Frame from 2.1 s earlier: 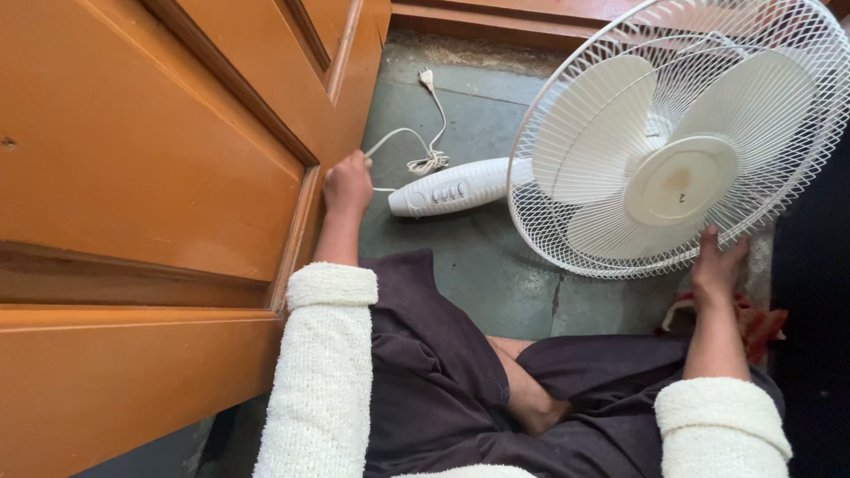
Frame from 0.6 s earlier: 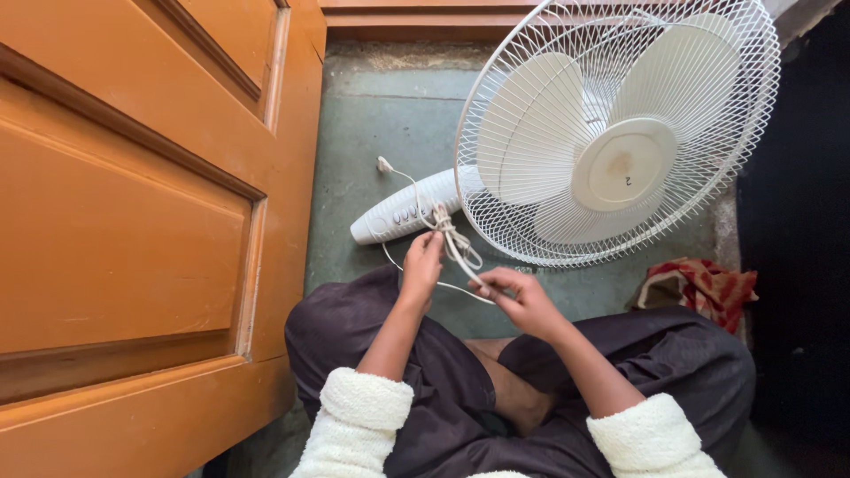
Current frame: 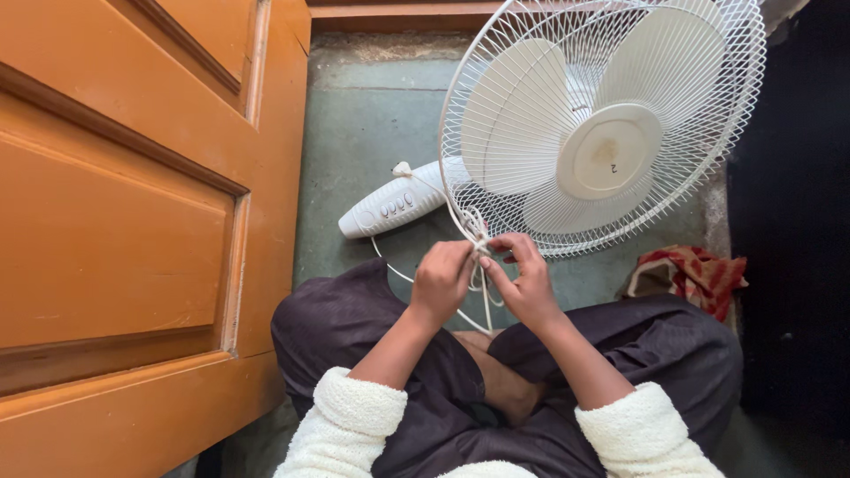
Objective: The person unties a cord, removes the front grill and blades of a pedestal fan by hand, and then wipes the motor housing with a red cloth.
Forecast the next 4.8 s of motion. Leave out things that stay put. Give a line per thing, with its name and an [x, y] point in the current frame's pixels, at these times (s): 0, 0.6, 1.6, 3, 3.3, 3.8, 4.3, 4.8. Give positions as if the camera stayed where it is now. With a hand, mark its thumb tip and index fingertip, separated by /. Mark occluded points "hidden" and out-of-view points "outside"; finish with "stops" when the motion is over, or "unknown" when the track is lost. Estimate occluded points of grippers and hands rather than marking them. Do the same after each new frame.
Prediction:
white power cord with plug: [478, 248] [461, 259] [455, 250] [417, 244] [448, 248] [484, 264] [475, 269] [493, 263]
left hand: [476, 256]/[470, 247] [452, 244]/[453, 247] [439, 237]/[442, 242] [390, 227]/[391, 230] [415, 230]/[418, 230] [484, 259]/[476, 252] [459, 247]/[467, 251] [468, 254]/[468, 260]
right hand: [488, 261]/[495, 248] [476, 288]/[477, 276] [476, 287]/[476, 275] [496, 309]/[485, 306] [523, 281]/[510, 274] [493, 257]/[497, 251] [485, 294]/[494, 282] [524, 248]/[516, 251]

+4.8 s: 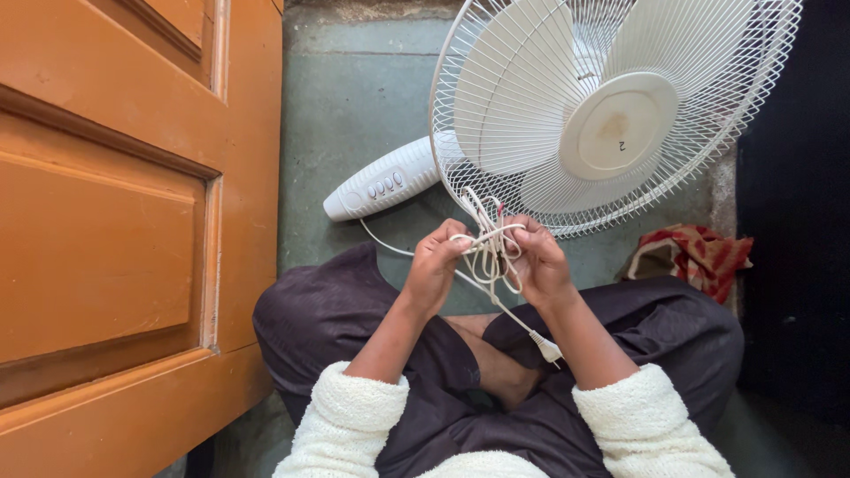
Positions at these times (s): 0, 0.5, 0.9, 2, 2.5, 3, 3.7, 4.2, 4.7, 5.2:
white power cord with plug: [489, 247] [484, 255] [473, 248] [437, 226] [437, 213] [432, 242] [461, 286] [485, 279] stops
white fan body with rear grill: [566, 108] [566, 108] [566, 108] [566, 108] [566, 108] [566, 108] [566, 108] [553, 114] [511, 91] [510, 94]
white front fan grill: [618, 126] [618, 126] [618, 126] [618, 126] [618, 126] [618, 126] [618, 126] [598, 136] [540, 127] [538, 134]
white three-blade fan propeller: [607, 112] [607, 112] [607, 112] [607, 112] [607, 112] [607, 112] [607, 112] [586, 119] [527, 111] [524, 118]
left hand: [463, 238]/[462, 244] [453, 229]/[460, 234] [440, 223]/[442, 237] [400, 206]/[414, 211] [400, 208]/[405, 203] [407, 218]/[424, 217] [430, 284]/[434, 231] [468, 232]/[425, 194] [421, 171]/[385, 148] [418, 173]/[388, 156]
right hand: [521, 231]/[513, 234] [510, 238]/[509, 245] [498, 255]/[499, 266] [576, 294]/[565, 305] [558, 273]/[558, 261] [474, 274]/[483, 251] [526, 257]/[546, 265] [632, 187]/[667, 178] [584, 207]/[611, 191] [579, 209]/[590, 199]

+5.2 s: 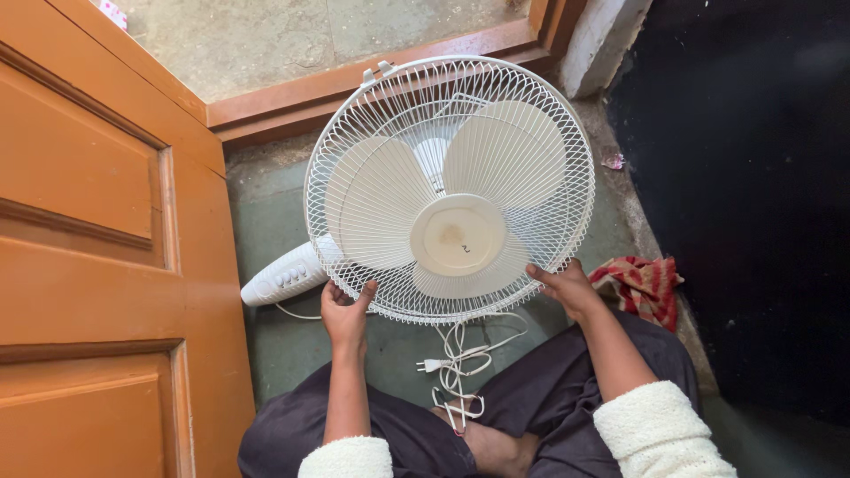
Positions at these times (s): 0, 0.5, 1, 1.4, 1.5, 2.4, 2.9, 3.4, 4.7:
white power cord with plug: [460, 361] [460, 361] [460, 361] [460, 361] [460, 361] [460, 361] [485, 357] [383, 352] [317, 383]
white fan body with rear grill: [433, 190] [434, 191] [429, 190] [432, 190] [432, 190] [432, 190] [432, 190] [432, 190] [448, 230]
white front fan grill: [457, 230] [452, 232] [453, 232] [493, 211] [520, 197] [751, 112] [681, 85] [656, 93] [544, 121]
white three-blade fan propeller: [449, 210] [446, 211] [444, 208] [449, 211] [449, 211] [449, 211] [449, 211] [449, 211] [471, 249]
small white blade cap: hidden hidden hidden hidden hidden [457, 215] [457, 215] [457, 215] [472, 254]
left hand: [373, 282]/[345, 271] [371, 284]/[339, 275] [369, 288]/[334, 276] [380, 299]/[332, 279] [409, 295]/[353, 263] [744, 244]/[740, 178] [477, 393]/[485, 347] [340, 334]/[338, 331] [357, 324]/[342, 316]
right hand: [531, 269]/[541, 253] [527, 267]/[534, 256] [529, 268]/[532, 263] [560, 247]/[548, 245] [571, 237]/[551, 236] [689, 223]/[662, 197] [639, 200]/[683, 187] [639, 206]/[675, 200] [557, 245]/[581, 237]

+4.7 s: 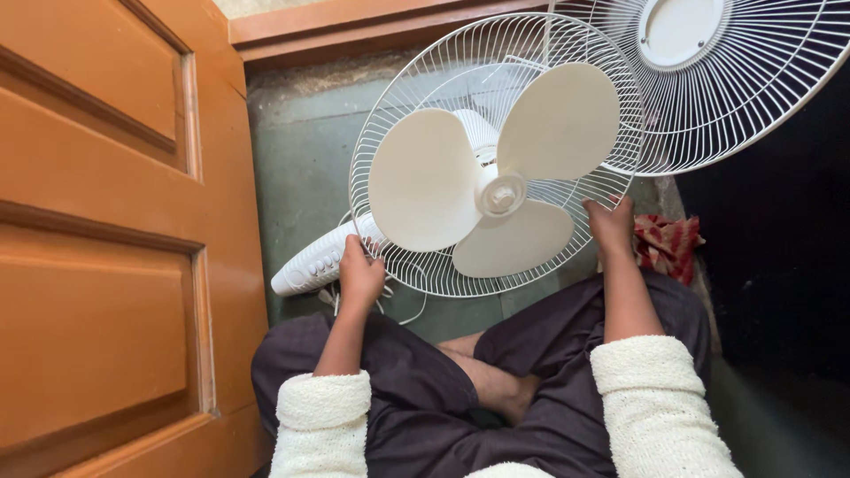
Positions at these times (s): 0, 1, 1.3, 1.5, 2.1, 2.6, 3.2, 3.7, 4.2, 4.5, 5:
left hand: [377, 257]/[363, 248] [401, 247]/[365, 221] [411, 258]/[381, 247] [413, 261]/[383, 253] [464, 304]/[442, 287] [434, 254]/[407, 221] [509, 316]/[497, 282] [503, 303]/[467, 260] [480, 282]/[467, 246] [505, 318]/[501, 277] [483, 282]/[451, 240]
right hand: [585, 200]/[610, 195] [491, 206]/[516, 205] [490, 206]/[513, 200] [490, 208]/[513, 201] [493, 199]/[517, 202] [491, 212]/[509, 189] [491, 207]/[516, 203] stops

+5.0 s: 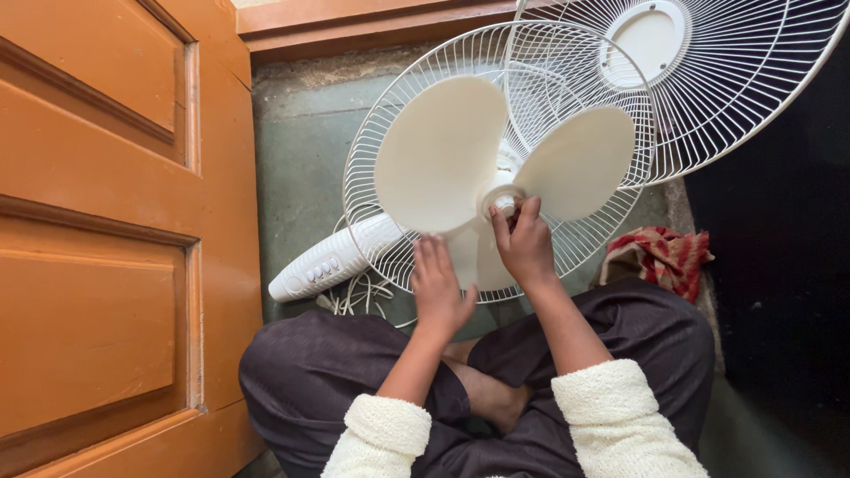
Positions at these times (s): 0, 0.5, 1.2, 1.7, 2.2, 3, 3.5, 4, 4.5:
white three-blade fan propeller: [502, 203] [499, 201] [491, 197] [490, 200] [484, 195] [477, 198] [484, 200] [486, 201] [494, 219]
small white blade cap: [505, 204] [502, 202] [658, 215] [599, 223] stops
left hand: [475, 284]/[444, 240] [484, 289]/[490, 267] [461, 265]/[439, 235] [454, 264]/[431, 236] [339, 225]/[340, 216] [356, 242]/[322, 241] [423, 246]/[402, 224] [423, 241]/[411, 225] [426, 247]/[417, 239]
right hand: [492, 209]/[517, 209] [492, 208]/[515, 205] [654, 223]/[675, 212] [607, 219]/[613, 217] [599, 190]/[609, 184] [552, 192]/[611, 150] [552, 171]/[616, 127] [601, 165]/[609, 169] [618, 158]/[609, 164]

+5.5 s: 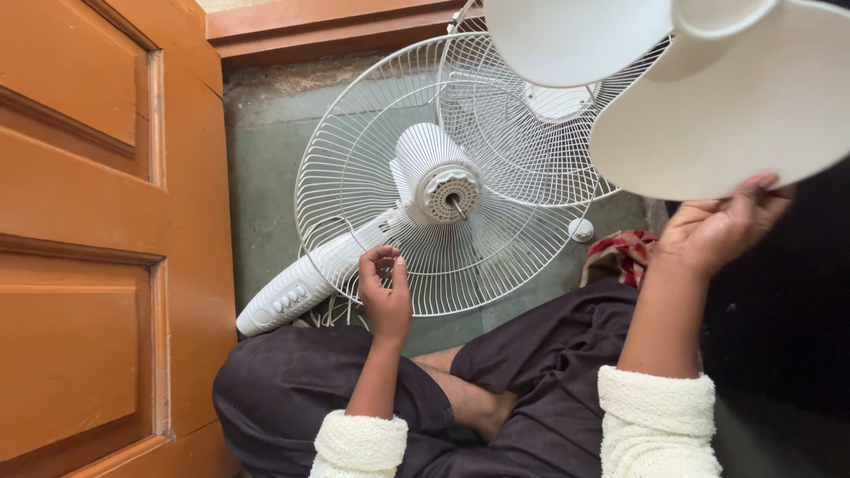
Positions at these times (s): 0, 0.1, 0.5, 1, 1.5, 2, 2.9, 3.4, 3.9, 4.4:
white three-blade fan propeller: [721, 16] [739, 4] [719, 6] [581, 93] [545, 101] stops
left hand: [399, 260]/[392, 250] [403, 259]/[395, 250] [421, 259]/[412, 248] [420, 257]/[413, 247] [404, 257]/[395, 247] [375, 261]/[360, 251] [343, 248]/[289, 246] [360, 247]/[288, 244] [367, 250]/[288, 243] [369, 251]/[290, 244]
right hand: [770, 172]/[777, 164] [797, 177]/[806, 171] [798, 179]/[806, 173] [673, 165]/[678, 156] [611, 185]/[634, 167] [434, 226]/[454, 180] [425, 228]/[428, 178] [426, 227]/[429, 182] [433, 227]/[426, 189] [444, 215]/[419, 202]

